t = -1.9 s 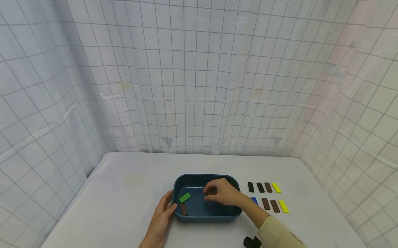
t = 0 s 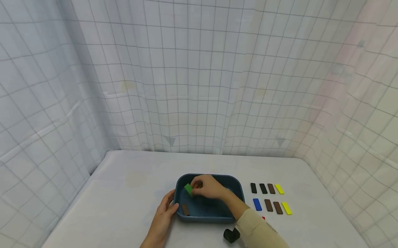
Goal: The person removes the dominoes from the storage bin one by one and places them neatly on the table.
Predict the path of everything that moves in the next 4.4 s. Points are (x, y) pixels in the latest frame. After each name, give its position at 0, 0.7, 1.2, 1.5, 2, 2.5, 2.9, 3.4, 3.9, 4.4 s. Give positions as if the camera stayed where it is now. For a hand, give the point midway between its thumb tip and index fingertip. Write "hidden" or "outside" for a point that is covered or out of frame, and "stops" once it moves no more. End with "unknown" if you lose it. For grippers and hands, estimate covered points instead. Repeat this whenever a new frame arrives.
green domino: (189, 189) (204, 185) (216, 185) (226, 184) (241, 189) (254, 198) (263, 209) (271, 220) (273, 224) (273, 225)
right hand: (185, 190) (199, 187) (210, 187) (220, 186) (236, 189) (248, 199) (257, 209) (264, 220) (267, 224) (269, 226)

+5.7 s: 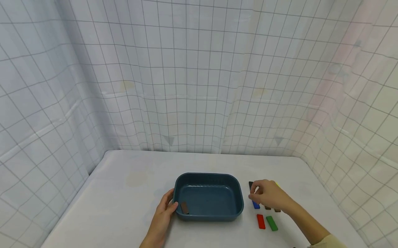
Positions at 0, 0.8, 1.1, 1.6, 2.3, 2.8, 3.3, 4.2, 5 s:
brown domino: (185, 208) (185, 208) (185, 208) (185, 208) (185, 208) (183, 207) (185, 204) (197, 196) (212, 192)
right hand: (244, 196) (206, 191) (198, 191) (185, 195) (178, 201) (176, 206) (177, 203) (187, 190) (203, 186)

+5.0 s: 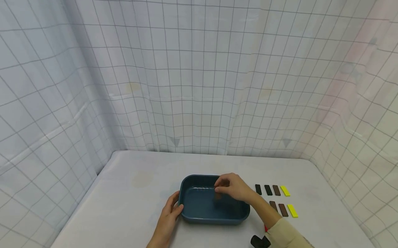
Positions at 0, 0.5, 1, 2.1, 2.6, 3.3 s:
brown domino: (218, 195) (226, 195) (238, 196) (278, 214) (288, 226) (291, 229)
right hand: (208, 188) (217, 189) (228, 189) (268, 208) (280, 220) (281, 223)

